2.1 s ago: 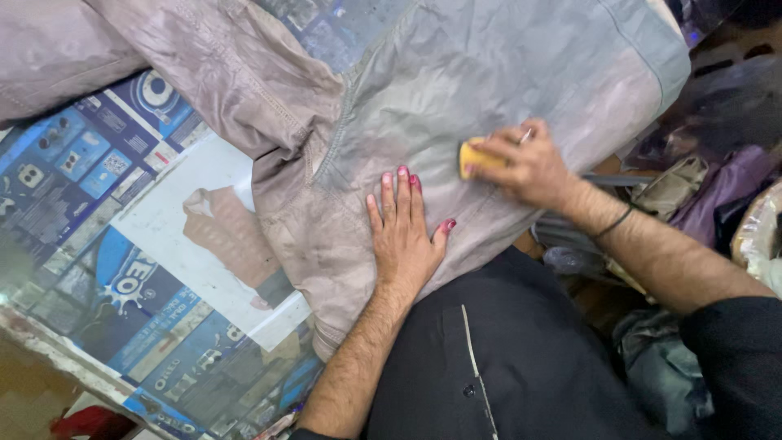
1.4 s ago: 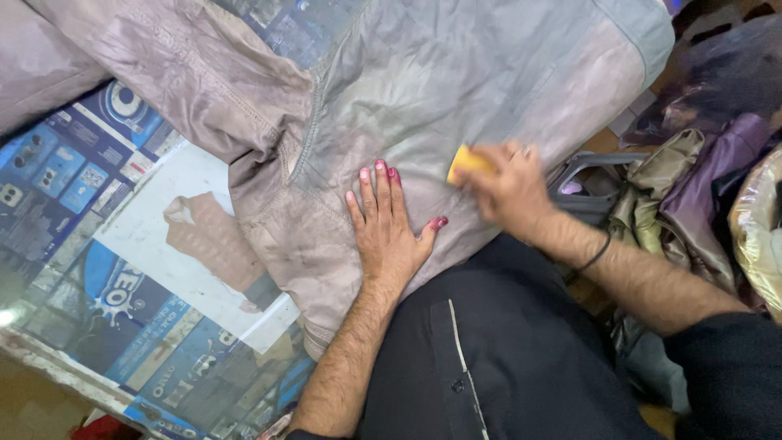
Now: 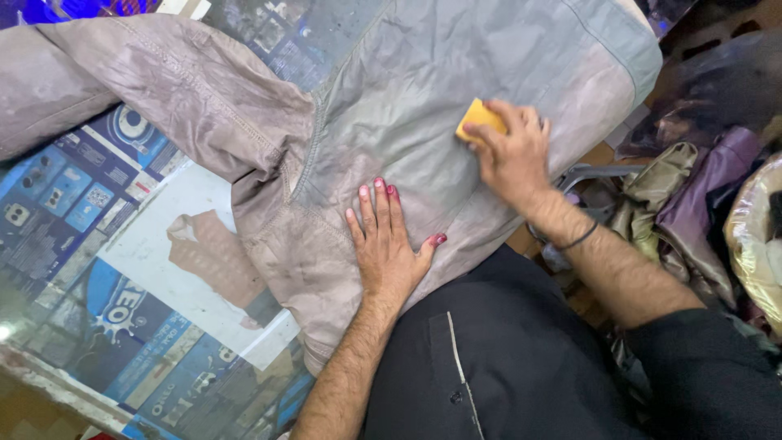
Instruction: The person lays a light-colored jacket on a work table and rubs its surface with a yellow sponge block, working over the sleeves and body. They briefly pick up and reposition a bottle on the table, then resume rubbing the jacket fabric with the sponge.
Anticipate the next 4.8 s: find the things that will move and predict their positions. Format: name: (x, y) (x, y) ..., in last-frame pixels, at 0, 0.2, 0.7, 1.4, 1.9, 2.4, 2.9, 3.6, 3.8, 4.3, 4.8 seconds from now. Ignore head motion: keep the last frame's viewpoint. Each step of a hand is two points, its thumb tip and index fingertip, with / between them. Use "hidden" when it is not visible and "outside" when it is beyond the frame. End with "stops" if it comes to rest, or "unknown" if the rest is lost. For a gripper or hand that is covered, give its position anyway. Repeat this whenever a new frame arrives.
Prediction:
yellow sponge block: (480, 122) (473, 190) (464, 149) (509, 117) (456, 174) (435, 134) (457, 121) (474, 107) (441, 102) (419, 37) (365, 82)
left hand: (441, 239)/(387, 189) (440, 239)/(385, 188) (440, 238)/(386, 188) (440, 240)/(386, 189) (438, 240)/(385, 189) (440, 238)/(386, 188) (443, 240)/(386, 188) (432, 225)/(382, 186) (438, 224)/(382, 186) (410, 205)/(363, 181) (410, 200)/(359, 186)
right hand: (474, 149)/(468, 138) (476, 206)/(462, 199) (472, 162)/(458, 156) (495, 152)/(480, 140) (471, 184)/(455, 182) (441, 156)/(432, 141) (464, 142)/(443, 138) (488, 124)/(462, 121) (456, 118)/(437, 113) (425, 70)/(409, 53) (380, 103)/(362, 103)

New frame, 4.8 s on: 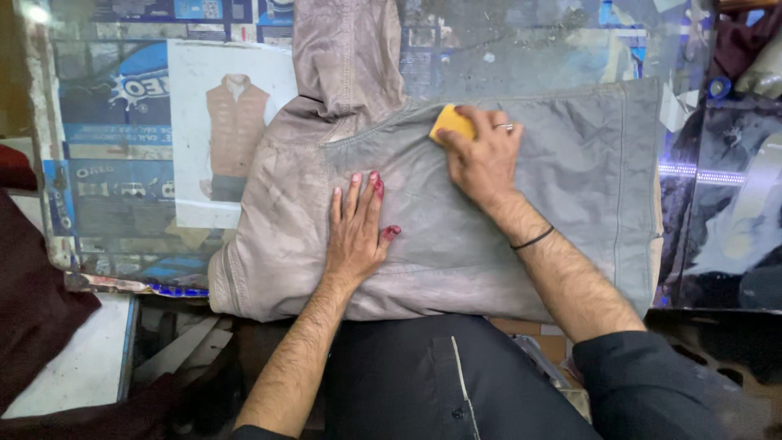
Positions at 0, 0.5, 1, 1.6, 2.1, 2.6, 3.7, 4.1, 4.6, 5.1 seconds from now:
yellow sponge block: (453, 126) (499, 116) (455, 142) (489, 155) (490, 153) (462, 144) (467, 145) (492, 165) (581, 233) (646, 244)
light grey-pink leather jacket: (412, 180) (399, 179) (390, 175) (395, 170) (406, 174) (409, 182) (411, 184) (406, 177) (408, 172) (403, 177)
left hand: (400, 228)/(378, 183) (403, 103)/(413, 90) (407, 94)/(403, 89) (418, 110)/(423, 110) (433, 117)/(429, 118) (438, 129)/(436, 129) (442, 119)/(439, 120) (429, 108)/(428, 111) (413, 106)/(413, 99) (356, 213)/(347, 185)
right hand: (449, 149)/(437, 136) (479, 134)/(489, 108) (446, 161)/(444, 138) (470, 169)/(484, 146) (466, 159)/(487, 145) (444, 154)/(456, 144) (455, 158)/(462, 141) (475, 172)/(484, 156) (559, 232)/(581, 225) (624, 242)/(654, 235)

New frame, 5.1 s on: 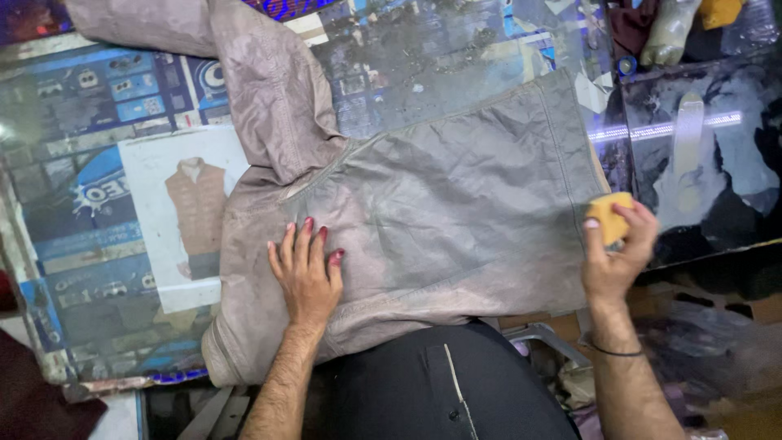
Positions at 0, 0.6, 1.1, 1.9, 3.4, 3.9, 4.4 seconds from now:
yellow sponge block: (611, 216) (388, 159) (406, 159) (687, 213) (702, 95) (671, 169) (700, 110)
left hand: (338, 255)/(322, 230) (363, 258)/(324, 227) (359, 255)/(321, 227) (335, 266)/(304, 238) (320, 273)/(295, 251) (296, 192)/(301, 175) (305, 144)/(315, 130)
right hand: (591, 219)/(615, 206) (392, 171)/(386, 160) (403, 170)/(399, 162) (669, 218)/(682, 209) (683, 105)/(701, 93) (657, 169)/(667, 158) (685, 123)/(703, 107)

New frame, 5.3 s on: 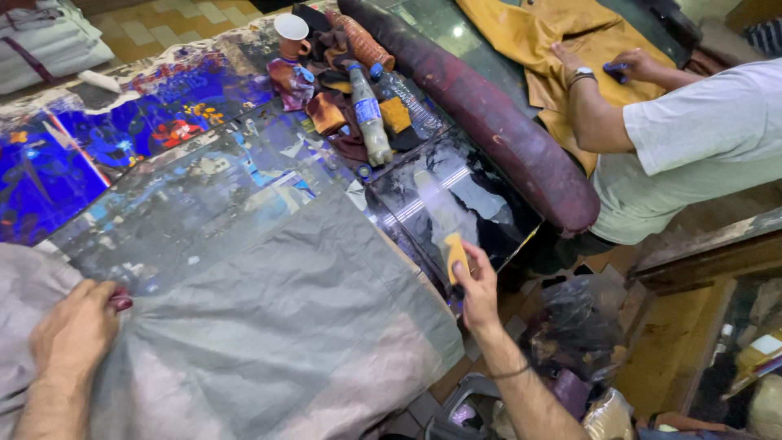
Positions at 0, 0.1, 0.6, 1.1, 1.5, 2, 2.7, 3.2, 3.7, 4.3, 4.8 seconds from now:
yellow sponge block: (456, 257) (415, 305) (400, 305) (415, 304) (400, 318) (225, 361) (223, 325) (256, 349) (236, 328) (251, 328) (235, 320)
left hand: (114, 305)/(115, 292) (132, 279)/(137, 265) (93, 374)/(40, 359) (125, 414)/(115, 383) (193, 390)/(158, 349) (202, 407)/(151, 350) (206, 407)/(150, 350) (208, 406)/(154, 350) (200, 407)/(142, 354) (191, 379)/(158, 334) (196, 383)/(148, 332)
right hand: (456, 262)/(458, 243) (438, 308)/(428, 284) (422, 313)/(403, 290) (435, 308)/(409, 287) (418, 322)/(403, 302) (230, 371)/(211, 358) (226, 337)/(217, 326) (252, 368)/(243, 354) (221, 352)/(214, 338) (239, 344)/(237, 324) (218, 344)/(213, 328)

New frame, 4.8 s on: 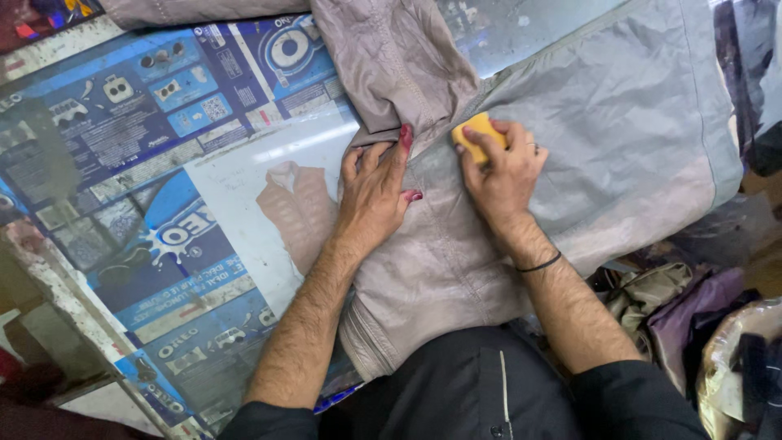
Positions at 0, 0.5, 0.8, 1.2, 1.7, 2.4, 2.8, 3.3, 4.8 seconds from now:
yellow sponge block: (479, 137) (446, 155) (450, 151) (437, 158) (459, 144) (448, 153) (432, 159) (452, 151) (460, 187)
left hand: (418, 196)/(404, 127) (418, 198)/(404, 130) (419, 197)/(404, 127) (419, 197)/(403, 127) (417, 196)/(405, 128) (388, 175)/(390, 122) (387, 177)/(387, 123) (386, 177)/(396, 131) (392, 214)/(393, 171)
right hand: (450, 161)/(455, 141) (434, 170)/(435, 153) (439, 163)/(440, 148) (434, 164)/(433, 150) (441, 162)/(440, 147) (426, 174)/(427, 157) (418, 176)/(416, 160) (439, 169)/(439, 154) (473, 216)/(454, 214)

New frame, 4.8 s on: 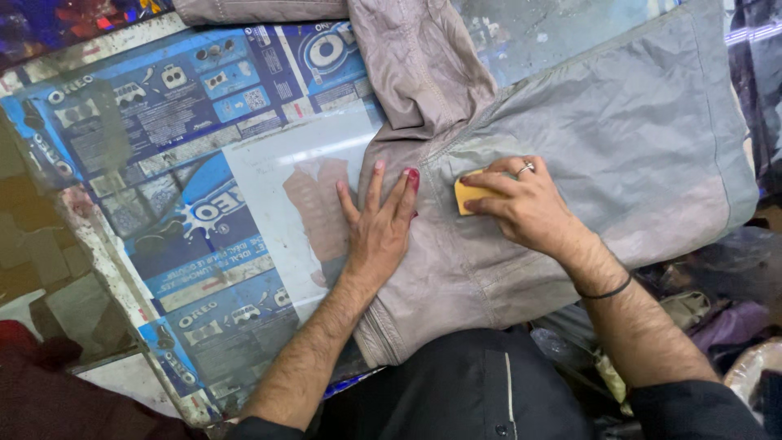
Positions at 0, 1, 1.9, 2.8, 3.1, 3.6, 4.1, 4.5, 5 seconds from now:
yellow sponge block: (474, 193) (453, 221) (459, 267) (506, 240) (503, 224) (477, 190) (573, 226) (496, 263) (501, 238)
left hand: (407, 216)/(411, 173) (444, 278)/(416, 218) (435, 276)/(411, 212) (435, 282)/(412, 229) (437, 281)/(414, 227) (439, 280)/(411, 222) (465, 290)/(438, 234) (460, 296)/(431, 238) (461, 297)/(432, 238)
right hand: (486, 222)/(467, 218) (467, 245)/(449, 241) (479, 272)/(462, 270) (489, 265)/(483, 253) (489, 251)/(477, 239) (474, 222)/(458, 212) (549, 241)/(563, 223) (515, 267)/(504, 253) (506, 250)/(502, 239)

